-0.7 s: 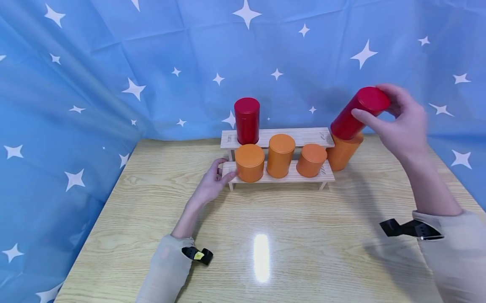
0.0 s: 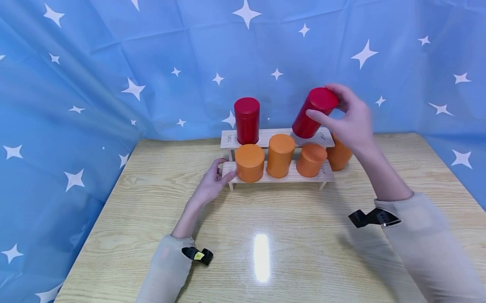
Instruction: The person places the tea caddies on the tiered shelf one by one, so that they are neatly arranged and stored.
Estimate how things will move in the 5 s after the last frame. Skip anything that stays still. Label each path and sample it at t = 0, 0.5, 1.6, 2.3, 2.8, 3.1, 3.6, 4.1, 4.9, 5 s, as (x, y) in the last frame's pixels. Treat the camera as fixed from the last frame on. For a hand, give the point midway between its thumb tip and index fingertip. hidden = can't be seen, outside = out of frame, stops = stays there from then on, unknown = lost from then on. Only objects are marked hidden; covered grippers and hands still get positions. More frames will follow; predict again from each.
red cylindrical tea caddy: (314, 113) (296, 116) (279, 119) stops
large orange tea caddy: (342, 150) (342, 150) (342, 150) (342, 150) (342, 150) (342, 150) (342, 150) (343, 147) (348, 146) (352, 142)
right hand: (324, 98) (303, 102) (282, 105) (301, 102) (332, 108) (346, 116) (352, 124) (352, 131) (358, 133) (363, 128)

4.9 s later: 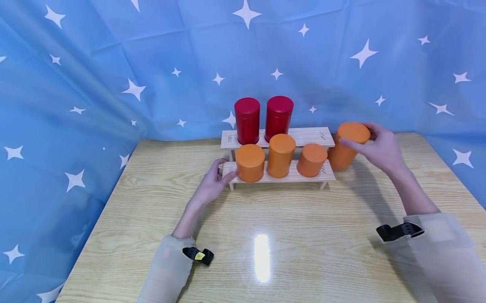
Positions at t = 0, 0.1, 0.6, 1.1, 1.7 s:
large orange tea caddy: (348, 146) (352, 141) (360, 119) (342, 115) (319, 115)
right hand: (358, 133) (363, 127) (374, 104) (355, 99) (327, 97)

